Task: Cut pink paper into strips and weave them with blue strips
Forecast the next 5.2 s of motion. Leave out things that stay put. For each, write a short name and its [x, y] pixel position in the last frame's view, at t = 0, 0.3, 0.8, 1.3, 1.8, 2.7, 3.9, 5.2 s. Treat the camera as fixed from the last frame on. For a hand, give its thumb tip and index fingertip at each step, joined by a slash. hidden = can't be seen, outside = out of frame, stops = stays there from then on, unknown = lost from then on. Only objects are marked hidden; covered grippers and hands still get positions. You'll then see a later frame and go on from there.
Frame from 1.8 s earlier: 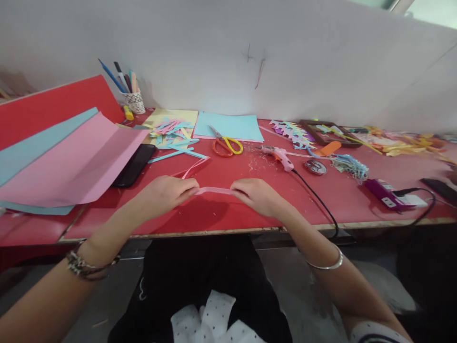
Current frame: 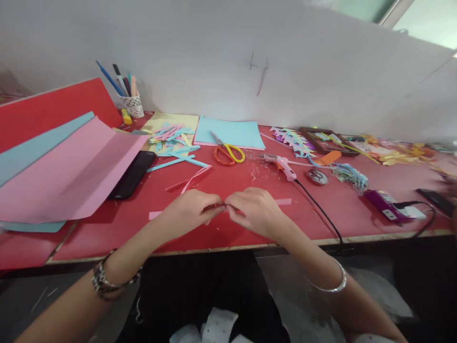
pink paper strip: [224, 205] [225, 199] [211, 193] [215, 192] [208, 181] [217, 187] [211, 175] [232, 204]
left hand: [225, 206]/[212, 219] [213, 197]/[205, 210] [203, 190]/[193, 203] [209, 187]/[204, 201] [155, 166]/[152, 182] [216, 179]/[202, 197] [201, 168]/[187, 184] [229, 159]/[223, 170]
right hand: [230, 204]/[230, 210] [243, 197]/[242, 205] [276, 177]/[271, 185] [217, 195]/[224, 203] [251, 186]/[259, 197] [222, 185]/[224, 191] [217, 175]/[224, 187] [216, 150]/[222, 156]

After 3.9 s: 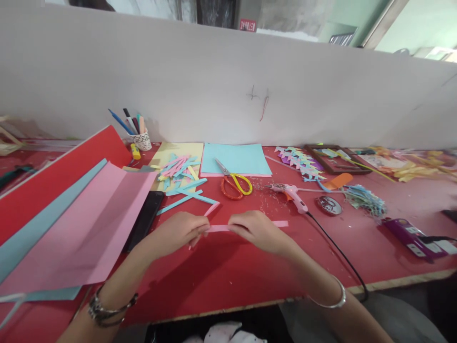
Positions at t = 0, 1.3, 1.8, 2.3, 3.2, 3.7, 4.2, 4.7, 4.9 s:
pink paper strip: [220, 228] [244, 259] [228, 262] [220, 265] [220, 264] [218, 262] [223, 260] [222, 255] [222, 253]
left hand: [210, 224]/[197, 242] [237, 208]/[232, 216] [224, 197]/[222, 211] [220, 195]/[218, 209] [222, 196]/[223, 213] [224, 197]/[222, 213] [220, 195]/[218, 212] [222, 198]/[221, 212] [218, 195]/[213, 212]
right hand: [226, 227]/[234, 238] [223, 197]/[229, 201] [223, 200]/[227, 207] stops

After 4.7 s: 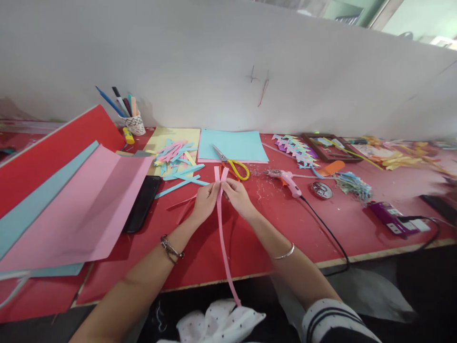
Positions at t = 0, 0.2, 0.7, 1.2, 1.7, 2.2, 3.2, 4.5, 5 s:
pink paper strip: [221, 233] [221, 232] [220, 227] [221, 222] [222, 217] [221, 212] [221, 209] [220, 207] [220, 205]

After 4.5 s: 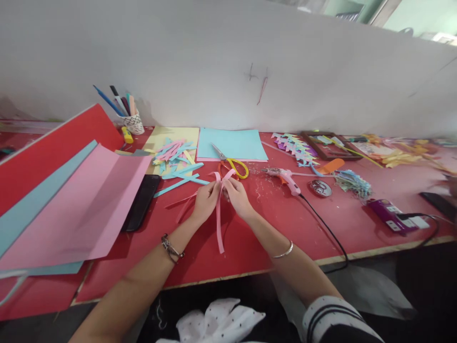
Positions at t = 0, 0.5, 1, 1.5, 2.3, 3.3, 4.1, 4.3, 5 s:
pink paper strip: [218, 205] [219, 204] [219, 203] [219, 201] [218, 197] [220, 196] [219, 195] [220, 194] [221, 191]

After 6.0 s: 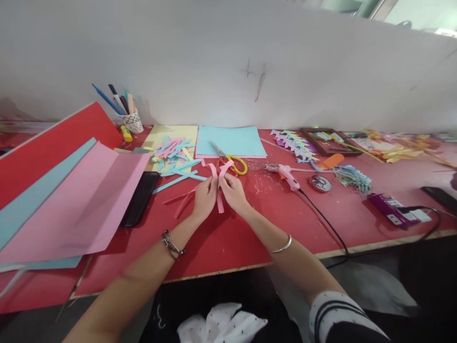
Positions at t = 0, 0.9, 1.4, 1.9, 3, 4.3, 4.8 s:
pink paper strip: [219, 183] [220, 181] [220, 179] [221, 176] [223, 172] [222, 171] [220, 167]

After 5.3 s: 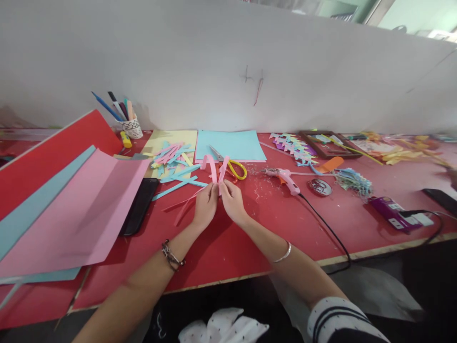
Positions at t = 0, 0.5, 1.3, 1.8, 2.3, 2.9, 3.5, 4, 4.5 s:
pink paper strip: [222, 172] [222, 169] [224, 169] [227, 171] [237, 156] [201, 191] [207, 213] [224, 208] [216, 209]
pink paper strip: hidden [211, 166] [187, 160] [147, 159] [175, 200] stops
left hand: [221, 182]/[218, 196] [218, 179]/[216, 195] [186, 166]/[190, 182] [165, 167]/[160, 174] unknown
right hand: [221, 183]/[223, 194] [218, 184]/[219, 194] [219, 183]/[222, 192] [227, 174]/[235, 186] [253, 158]/[255, 184] [207, 213]/[215, 223] [217, 205]/[216, 205] [233, 201]/[236, 207] [218, 206]/[226, 216]

